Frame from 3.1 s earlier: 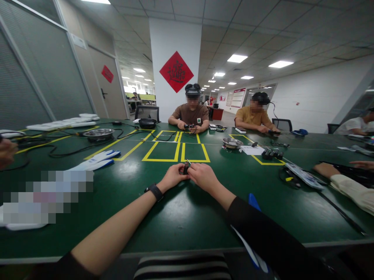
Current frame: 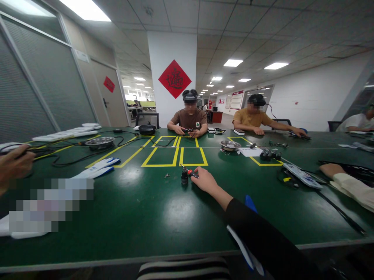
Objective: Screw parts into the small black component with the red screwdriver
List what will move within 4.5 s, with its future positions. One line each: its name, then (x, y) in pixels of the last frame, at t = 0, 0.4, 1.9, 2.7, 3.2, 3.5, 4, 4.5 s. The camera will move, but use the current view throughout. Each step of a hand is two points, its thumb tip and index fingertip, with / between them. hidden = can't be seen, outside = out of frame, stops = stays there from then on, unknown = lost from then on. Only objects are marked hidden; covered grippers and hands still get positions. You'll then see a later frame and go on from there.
red and black screwdriver: (192, 173) (205, 159) (214, 157) (208, 158) (201, 156) stops
right hand: (193, 177)/(195, 173) (205, 159)/(207, 159) (211, 157)/(212, 155) (201, 162)/(199, 161) (193, 166)/(194, 158) stops

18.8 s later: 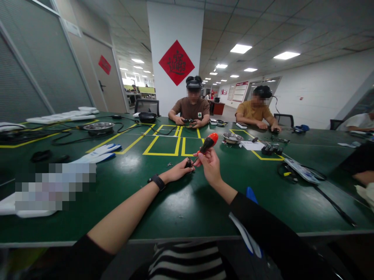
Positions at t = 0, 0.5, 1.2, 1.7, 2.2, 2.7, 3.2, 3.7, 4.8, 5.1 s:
red and black screwdriver: (207, 145) (209, 144) (212, 149) (214, 152) (211, 152) (209, 151) (209, 148) (225, 148) (215, 156) (209, 159)
left hand: (194, 169)/(194, 166) (194, 169)/(194, 166) (194, 169)/(194, 166) (194, 169)/(194, 166) (194, 169)/(194, 166) (194, 169)/(194, 166) (195, 169)/(194, 166) (195, 169)/(195, 166) (180, 154)/(185, 151) (174, 157)/(172, 157)
right hand: (201, 154)/(202, 151) (203, 154)/(205, 149) (203, 154)/(207, 149) (207, 150)/(215, 140) (203, 150)/(208, 146) (205, 152)/(209, 143) (202, 153)/(205, 141) (221, 148)/(214, 148) (215, 151)/(210, 153) (207, 155)/(204, 159)

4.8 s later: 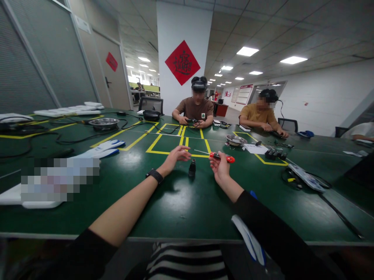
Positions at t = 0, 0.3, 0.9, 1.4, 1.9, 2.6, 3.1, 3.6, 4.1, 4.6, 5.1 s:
red and black screwdriver: (220, 157) (213, 160) (204, 160) (205, 160) (210, 158) (213, 157) (215, 157) (214, 156) (214, 155) (202, 168) (201, 171)
left hand: (184, 153)/(189, 151) (177, 156)/(176, 156) (177, 160)/(177, 159) (176, 160)/(177, 160) (175, 152)/(177, 156) (177, 151)/(177, 165) (181, 152)/(183, 156) (179, 149)/(181, 155) (179, 149)/(180, 154) (179, 149)/(180, 151) (186, 154)/(188, 157)
right hand: (219, 153)/(214, 154) (211, 156)/(208, 160) (202, 158)/(201, 161) (203, 157)/(201, 160) (209, 155)/(205, 158) (213, 153)/(210, 156) (215, 153)/(212, 156) (215, 153)/(211, 156) (213, 152)/(210, 153) (205, 171)/(198, 166) (200, 161)/(196, 153)

